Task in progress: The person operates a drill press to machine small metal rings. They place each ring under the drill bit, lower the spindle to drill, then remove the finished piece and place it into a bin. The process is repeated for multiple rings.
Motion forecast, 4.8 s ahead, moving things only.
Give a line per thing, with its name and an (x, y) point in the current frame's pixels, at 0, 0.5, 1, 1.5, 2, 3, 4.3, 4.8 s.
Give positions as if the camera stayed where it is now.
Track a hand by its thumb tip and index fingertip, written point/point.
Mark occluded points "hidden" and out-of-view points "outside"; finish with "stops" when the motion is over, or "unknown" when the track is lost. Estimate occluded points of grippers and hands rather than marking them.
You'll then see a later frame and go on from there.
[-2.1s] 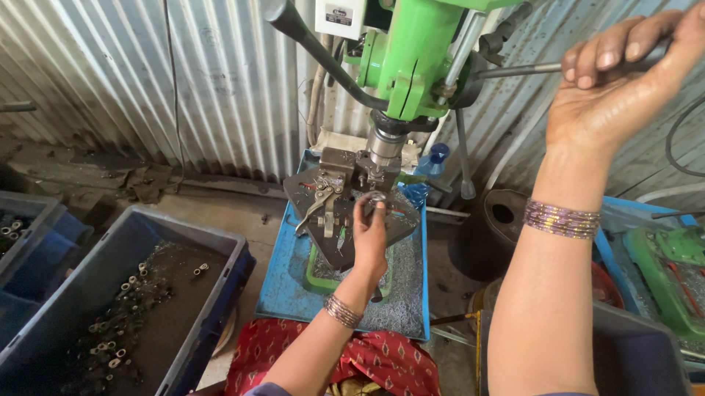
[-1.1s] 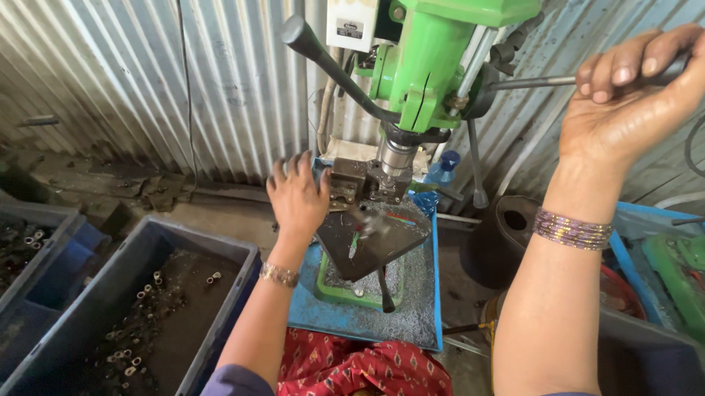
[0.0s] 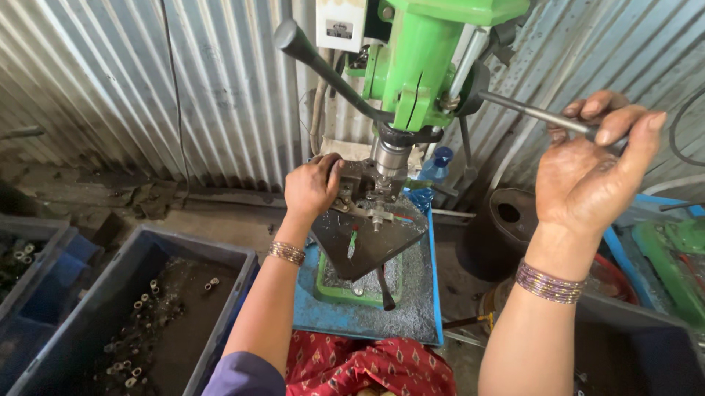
drill press feed lever: (551, 117) (549, 117) (549, 120) (546, 123) (544, 126) (542, 129) (536, 134) (535, 139)
right hand: (658, 130)/(600, 159) (657, 135)/(600, 160) (651, 138)/(597, 161) (645, 145)/(592, 165) (644, 151)/(591, 170) (640, 162)/(587, 182) (631, 170)/(583, 188) (627, 178)/(578, 192)

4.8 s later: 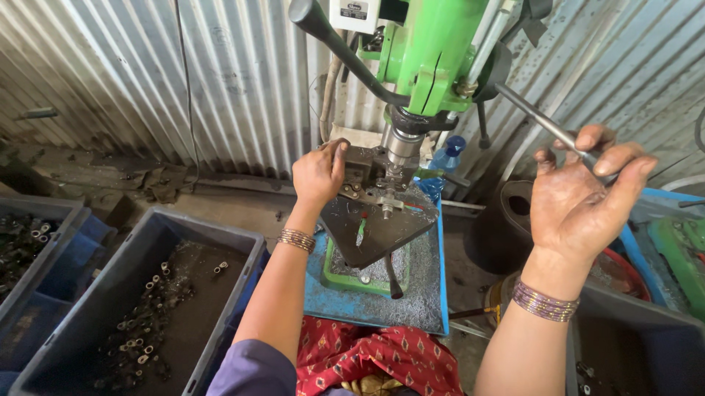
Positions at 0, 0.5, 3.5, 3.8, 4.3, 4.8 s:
blue-grey plastic bin: (152, 306) (152, 306) (164, 318) (164, 316) (125, 309) (139, 324)
metal toggle clamp: (351, 188) (353, 187) (344, 200) stops
left hand: (344, 145)/(343, 143) (345, 144)/(345, 142) (250, 343)/(235, 330) (252, 340)/(242, 323) (180, 308)/(173, 306) (214, 352)/(211, 346)
right hand: (650, 171)/(596, 185) (635, 181)/(589, 188) unknown

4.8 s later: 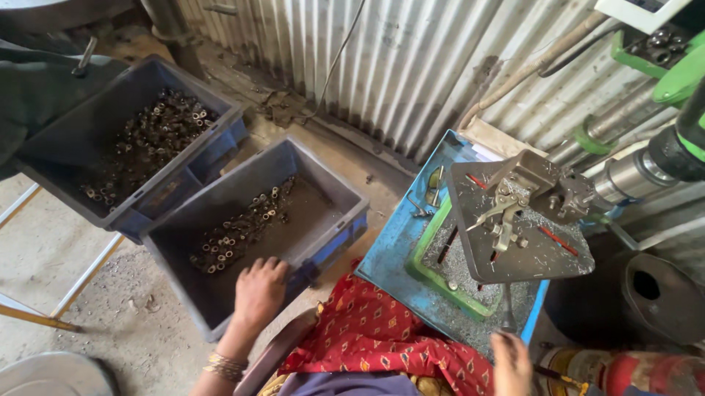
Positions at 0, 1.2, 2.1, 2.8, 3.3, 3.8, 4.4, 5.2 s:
blue-grey plastic bin: (256, 233) (232, 249) (351, 261) (347, 255) (342, 245) (350, 268) (397, 288) (424, 283)
left hand: (284, 279)/(283, 272) (178, 266)/(165, 269) (277, 239)/(283, 223) (277, 228)/(281, 219) (287, 201)/(295, 183) (297, 206)/(302, 190) (340, 212)/(343, 197) (402, 258)/(407, 223)
right hand: (493, 328)/(494, 321) (278, 298)/(300, 274) (358, 340)/(379, 335) (417, 321)/(440, 304) (402, 310)/(434, 287) (405, 347)/(436, 325) (471, 383)/(496, 359) (494, 364)/(529, 352)

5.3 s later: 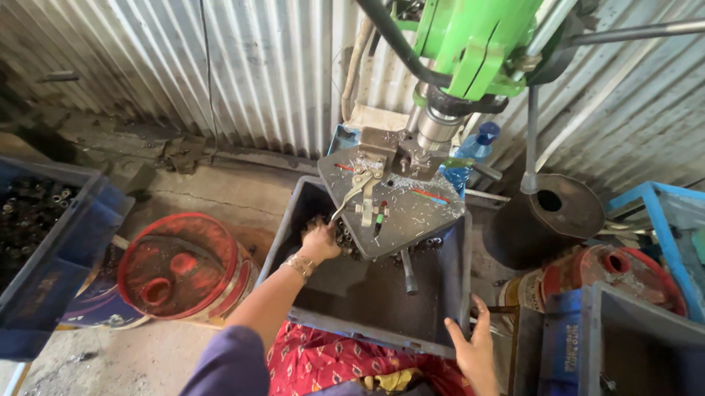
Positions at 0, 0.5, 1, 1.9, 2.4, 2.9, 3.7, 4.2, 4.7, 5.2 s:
handful of metal rings: (333, 231) (331, 241) (336, 236) (337, 262) (340, 269) (395, 296) (408, 196) stops
handful of metal rings: hidden hidden hidden hidden hidden hidden hidden (323, 243) (312, 261) (305, 265)
left hand: (349, 255)/(335, 217) (339, 279)/(338, 237) (347, 272)/(348, 225) (336, 259)/(353, 257) (326, 283)/(349, 263) (388, 316)/(399, 272) (353, 288)/(353, 274) (322, 279)/(338, 231) (323, 276)/(325, 252) (301, 290)/(321, 265)

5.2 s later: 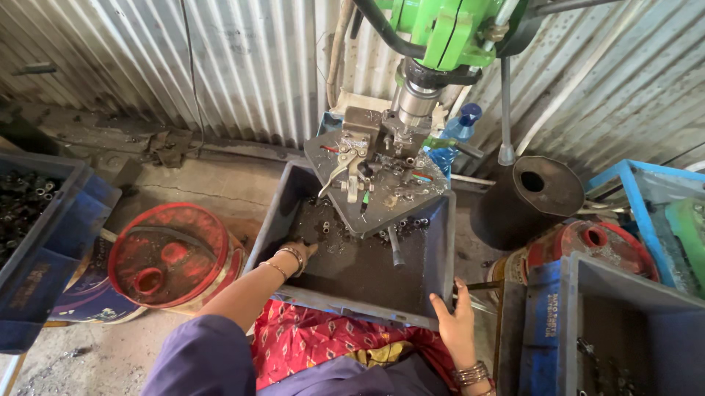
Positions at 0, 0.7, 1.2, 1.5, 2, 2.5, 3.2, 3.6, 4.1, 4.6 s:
handful of metal rings: (297, 253) (340, 258) (398, 171) (396, 177) stops
handful of metal rings: hidden hidden hidden hidden hidden (342, 240) (341, 242) (338, 242) (335, 244) (324, 241)
left hand: (294, 276)/(313, 252) (329, 271)/(344, 254) (409, 194)/(423, 186) (380, 279)/(388, 266) (363, 254)/(358, 224) (338, 260)/(344, 239) (332, 260)/(354, 243) (330, 258)/(350, 243) (338, 255)/(337, 246) (337, 259)/(329, 237)

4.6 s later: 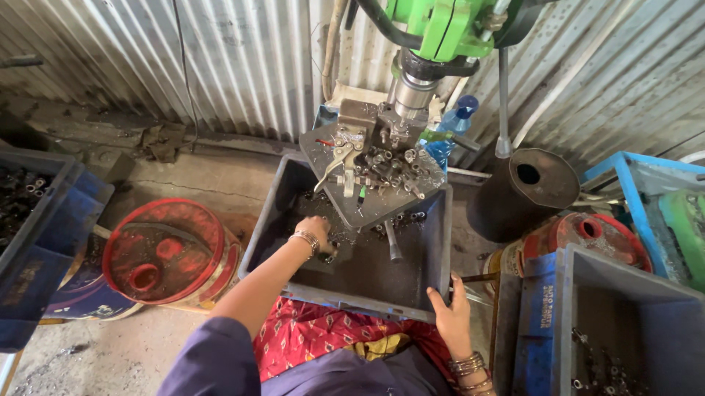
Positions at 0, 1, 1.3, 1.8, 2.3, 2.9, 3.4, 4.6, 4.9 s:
handful of metal rings: (322, 235) (330, 241) (330, 245) (390, 177) (392, 168) stops
small metal ring: hidden hidden hidden hidden hidden hidden (414, 173) (390, 155) hidden
left hand: (335, 253)/(326, 231) (337, 250)/(332, 242) (340, 267)/(335, 250) (414, 241)/(413, 207) (418, 229)/(417, 191) (405, 206)/(416, 179) (425, 182)/(418, 171) (402, 172)/(378, 144) (344, 117)/(331, 99)

